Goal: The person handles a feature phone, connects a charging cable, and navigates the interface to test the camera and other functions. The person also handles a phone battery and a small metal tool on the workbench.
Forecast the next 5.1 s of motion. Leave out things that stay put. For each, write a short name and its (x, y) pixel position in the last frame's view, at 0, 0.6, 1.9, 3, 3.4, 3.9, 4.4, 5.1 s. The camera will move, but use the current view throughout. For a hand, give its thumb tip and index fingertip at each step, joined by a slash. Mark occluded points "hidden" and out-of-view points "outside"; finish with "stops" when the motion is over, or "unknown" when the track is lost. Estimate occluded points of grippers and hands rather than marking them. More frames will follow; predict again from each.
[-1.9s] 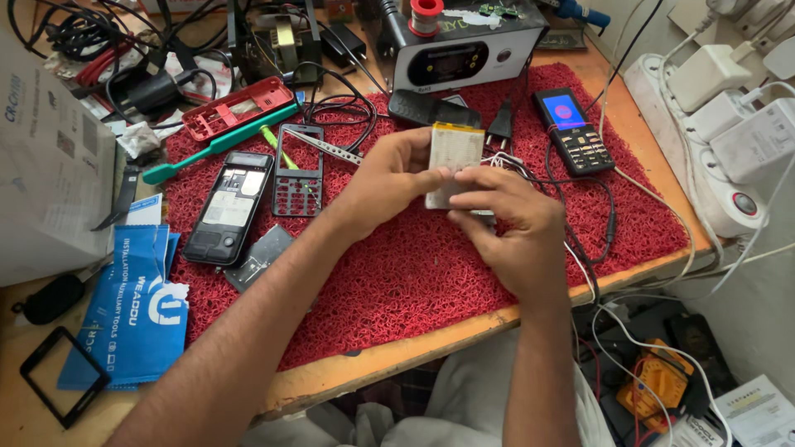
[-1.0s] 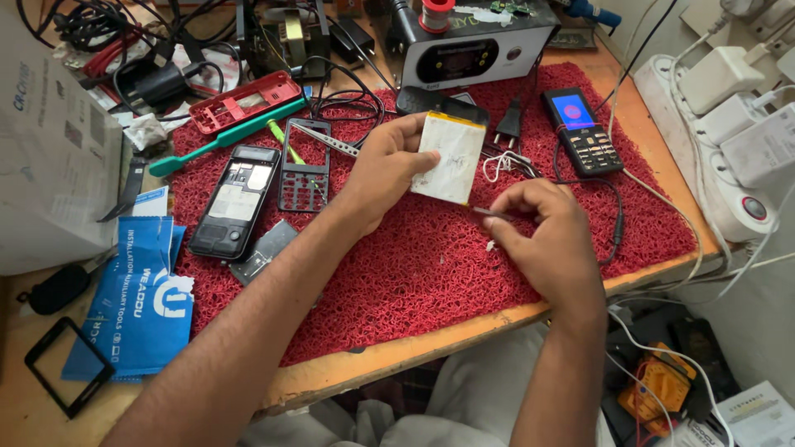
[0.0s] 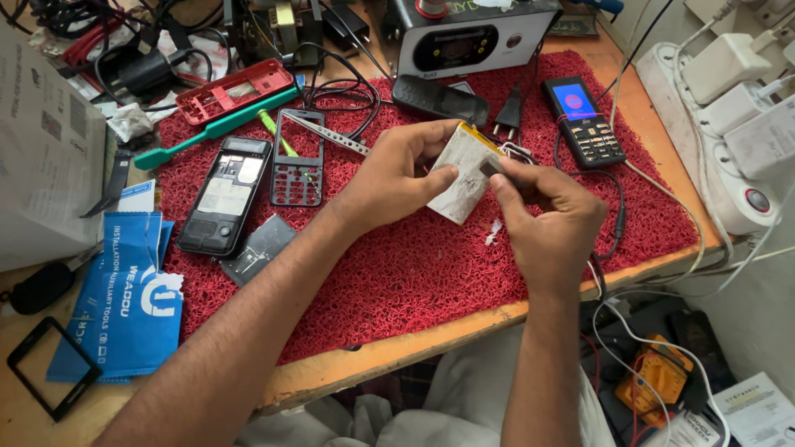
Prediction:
silver phone battery with yellow edge: (462, 173) (462, 172) (463, 171) (462, 172) (449, 157) (441, 155) stops
small metal razor blade: (496, 170) (493, 175) (490, 180) (498, 181) (494, 196) (484, 194) stops
black Jio keypad phone with red band: (583, 122) (583, 122) (583, 122) (583, 122) (583, 122) (580, 112) (602, 148) (524, 211)
left hand: (455, 172)/(463, 122) (453, 170)/(463, 123) (453, 164)/(463, 121) (454, 163)/(465, 120) (437, 148)/(443, 106) (437, 143)/(434, 97) stops
right hand: (497, 177)/(506, 157) (493, 179)/(497, 163) (490, 185)/(490, 167) (494, 185)/(494, 168) (496, 193)/(491, 185) (556, 135)/(597, 96) (663, 146)/(587, 126) (587, 210)/(509, 191)

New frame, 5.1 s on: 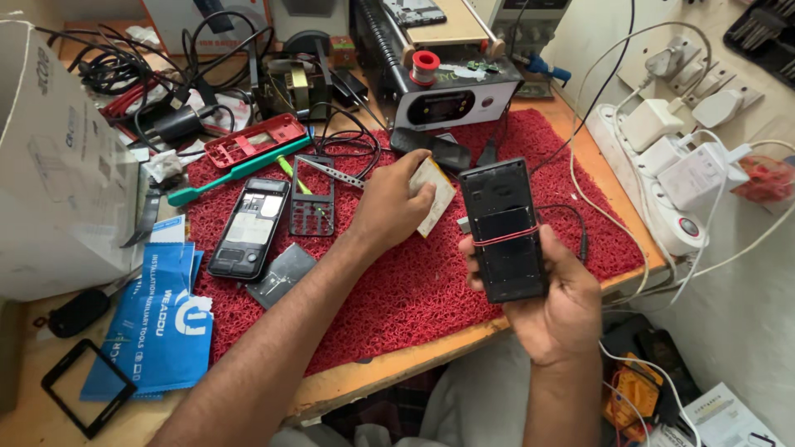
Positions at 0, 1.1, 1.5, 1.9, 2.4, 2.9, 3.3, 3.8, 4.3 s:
silver phone battery with yellow edge: (432, 195) (440, 195) (440, 194) (440, 195) (445, 200) (450, 202) (440, 200) stops
black Jio keypad phone with red band: (504, 231) (488, 218) (485, 230) (513, 225) (595, 234) (601, 230) (562, 231) (526, 231) (530, 230)
left hand: (430, 185)/(426, 150) (433, 187)/(428, 153) (434, 188)/(428, 154) (435, 189)/(432, 153) (441, 198)/(443, 158) (445, 203)/(446, 162) (436, 191)/(440, 162) (434, 180)/(439, 165) (435, 180)/(439, 165)
right hand: (551, 228)/(491, 217) (495, 231)/(503, 195) (466, 229)/(482, 209) (501, 219)/(510, 201) (583, 239)/(599, 207) (603, 229)/(626, 204) (571, 231)/(584, 201) (525, 233)/(535, 206) (468, 260)/(471, 240)

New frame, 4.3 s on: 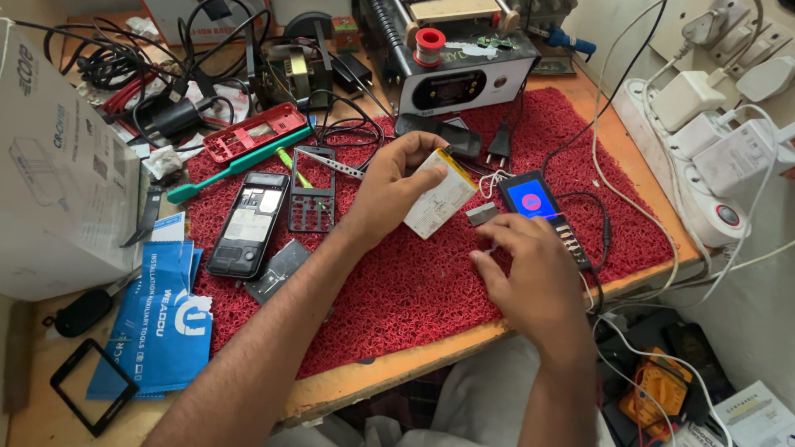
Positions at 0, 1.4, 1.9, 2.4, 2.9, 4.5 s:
silver phone battery with yellow edge: (439, 194) (434, 221) stops
black Jio keypad phone with red band: (543, 220) (543, 220) (540, 219) (536, 199) (447, 167) (426, 160)
off-white charging cable: (646, 214) (646, 214) (646, 214) (646, 214) (646, 214) (619, 284)
left hand: (442, 168)/(447, 152) (462, 222)/(457, 212) (436, 170)/(426, 178) (461, 187)/(456, 169) (431, 147)/(445, 147) (415, 147)/(423, 124)
right hand: (476, 254)/(480, 233) (470, 221)/(476, 195) (511, 230)/(545, 192) (501, 224)/(565, 171) (583, 232)/(595, 209) outside

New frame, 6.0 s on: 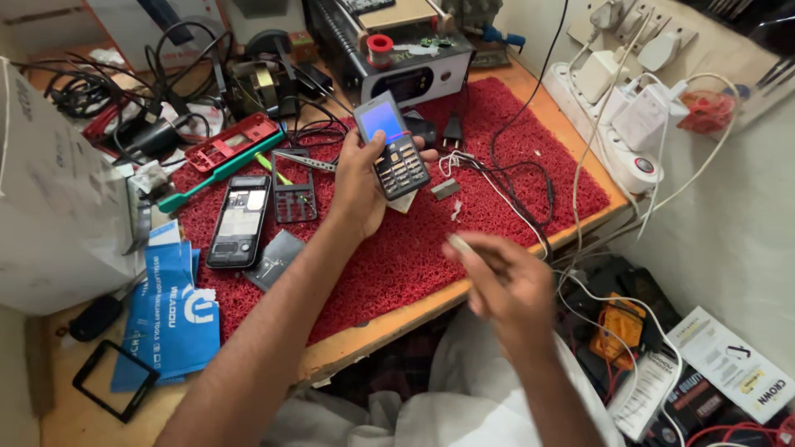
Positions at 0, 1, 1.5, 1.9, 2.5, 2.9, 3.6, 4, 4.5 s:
black Jio keypad phone with red band: (391, 145) (379, 139) (383, 138) (385, 134) (417, 142) (424, 155) (452, 179) stops
off-white charging cable: (579, 242) (568, 218) (568, 215) (568, 211) (572, 215) stops
left hand: (380, 131)/(387, 122) (363, 126)/(372, 122) (369, 127)/(376, 122) (374, 125)/(379, 116) (406, 141)/(408, 107) (404, 145)/(416, 117) (437, 167)/(444, 128) (437, 170)/(446, 130) (432, 172)/(453, 157)
right hand: (467, 257)/(463, 239) (419, 196)/(420, 185) (421, 196)/(422, 187) (420, 197)/(421, 191) (429, 196)/(434, 175) (430, 195)/(434, 174) (441, 203)/(441, 168) (450, 202)/(440, 171) (452, 203)/(441, 173)

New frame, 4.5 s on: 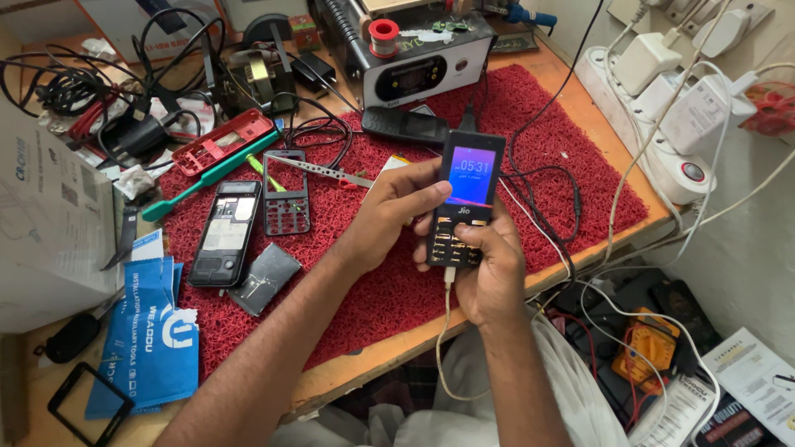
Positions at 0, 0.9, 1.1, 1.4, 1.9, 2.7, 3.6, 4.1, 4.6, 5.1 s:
left hand: (441, 191)/(467, 171) (429, 198)/(460, 193) stops

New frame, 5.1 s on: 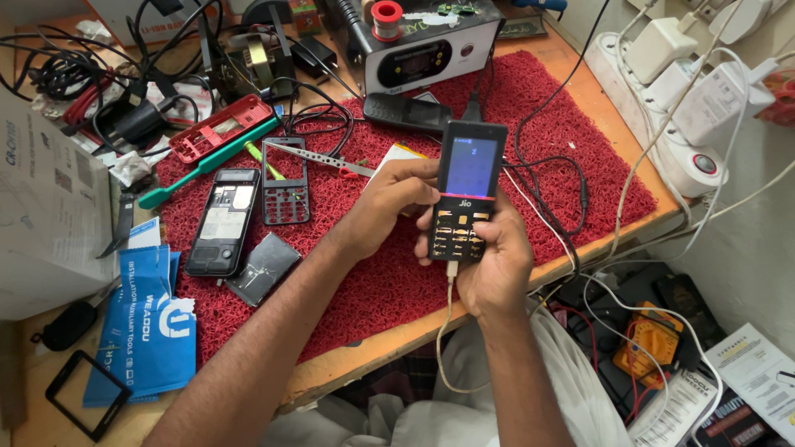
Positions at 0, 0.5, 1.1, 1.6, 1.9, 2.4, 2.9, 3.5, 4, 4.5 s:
left hand: (431, 192)/(467, 180) (428, 195)/(469, 178) (432, 194)/(470, 180) (432, 196)/(466, 187) (432, 196)/(462, 194) (430, 197)/(465, 190) (431, 194)/(467, 185) (432, 195)/(459, 194) (433, 195)/(466, 186) (431, 199)/(464, 189)
right hand: (482, 221)/(456, 178) (480, 223)/(453, 180) (467, 228)/(450, 184) (466, 228)/(447, 186) (467, 230)/(448, 189) (483, 223)/(455, 185) (481, 223)/(453, 183) (463, 229)/(449, 186) stops

